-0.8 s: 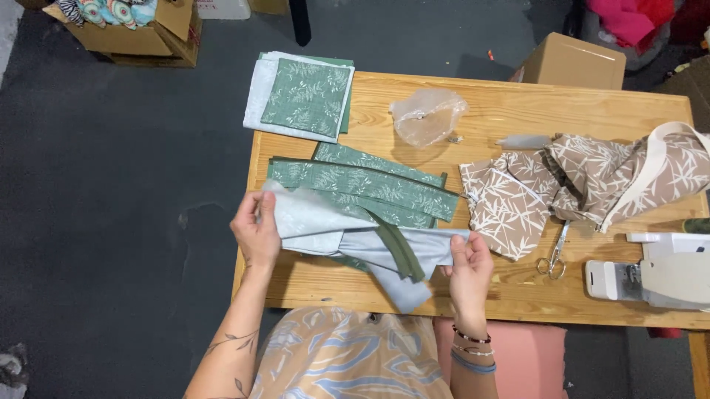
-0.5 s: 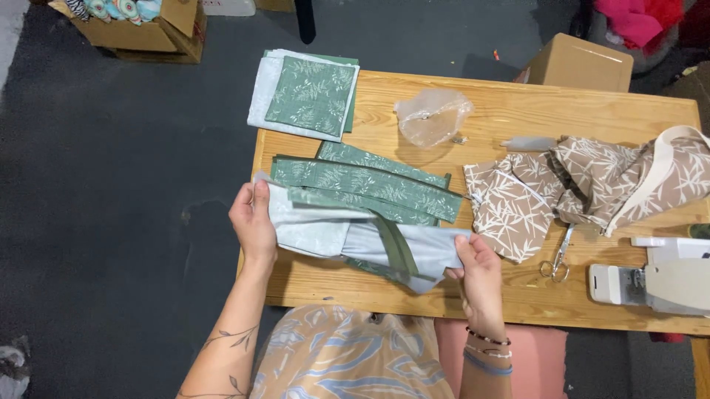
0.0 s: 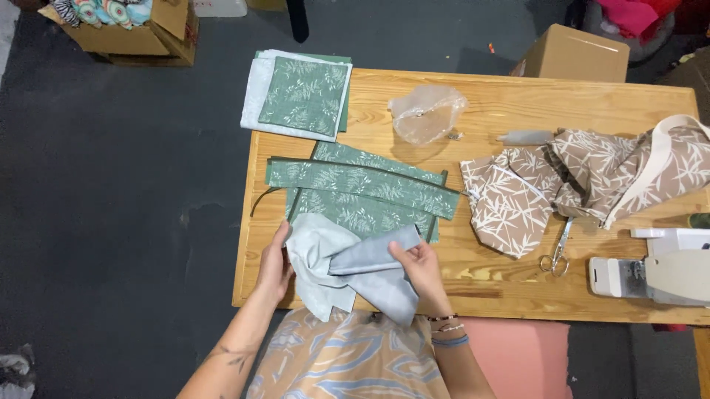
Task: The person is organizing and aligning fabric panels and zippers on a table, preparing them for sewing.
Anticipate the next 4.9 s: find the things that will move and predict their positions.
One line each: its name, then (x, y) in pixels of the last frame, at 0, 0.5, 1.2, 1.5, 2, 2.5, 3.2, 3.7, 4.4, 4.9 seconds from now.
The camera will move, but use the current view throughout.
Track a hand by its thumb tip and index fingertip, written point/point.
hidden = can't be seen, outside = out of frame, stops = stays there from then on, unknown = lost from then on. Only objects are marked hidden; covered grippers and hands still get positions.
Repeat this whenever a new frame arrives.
pale blue and grey sewn fabric panels with green zipper: (346, 266) (342, 275) (357, 240) (361, 229) (360, 231) (357, 244) (355, 238) (354, 237) (355, 242) (356, 242)
left hand: (287, 222)/(295, 230) (252, 238)/(259, 261) (259, 205)/(268, 210) (254, 199)/(262, 199) (283, 232)/(281, 236) (300, 224)/(286, 226) (365, 259)/(362, 222) (344, 233)/(332, 198) (330, 213)/(324, 199) (312, 193)/(307, 186)
right hand: (389, 245)/(399, 243) (385, 264)/(382, 261) (440, 258)/(443, 249) (446, 243)/(450, 237) (431, 272)/(424, 269) (413, 240)/(410, 230) (370, 241)/(373, 217) (372, 244)/(381, 217) (393, 219)/(410, 204) (402, 219)/(417, 218)

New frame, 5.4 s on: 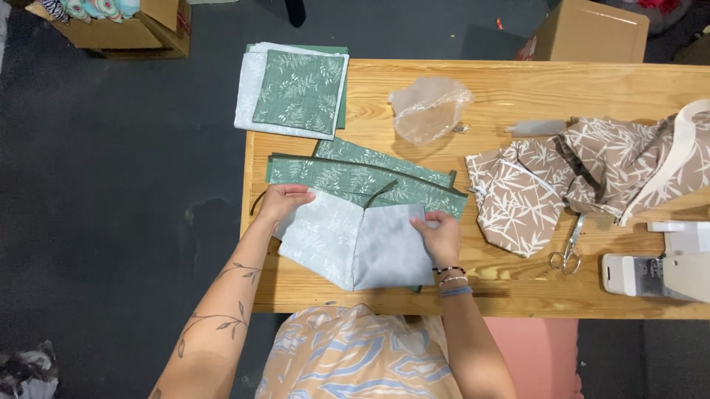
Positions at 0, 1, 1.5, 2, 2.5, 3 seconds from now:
pale blue and grey sewn fabric panels with green zipper: (358, 244) (364, 249) (371, 253) (366, 278) (362, 264) (362, 264)
left hand: (314, 197)/(307, 188) (295, 218)/(289, 208) (297, 225)/(291, 216) (297, 212)/(293, 211) (317, 209)/(315, 209) (320, 205)/(317, 205)
right hand: (413, 219)/(425, 218) (439, 245)/(448, 227) (451, 250)/(462, 236) (450, 257)/(460, 246) (428, 249)/(437, 242) (427, 248)/(437, 242)

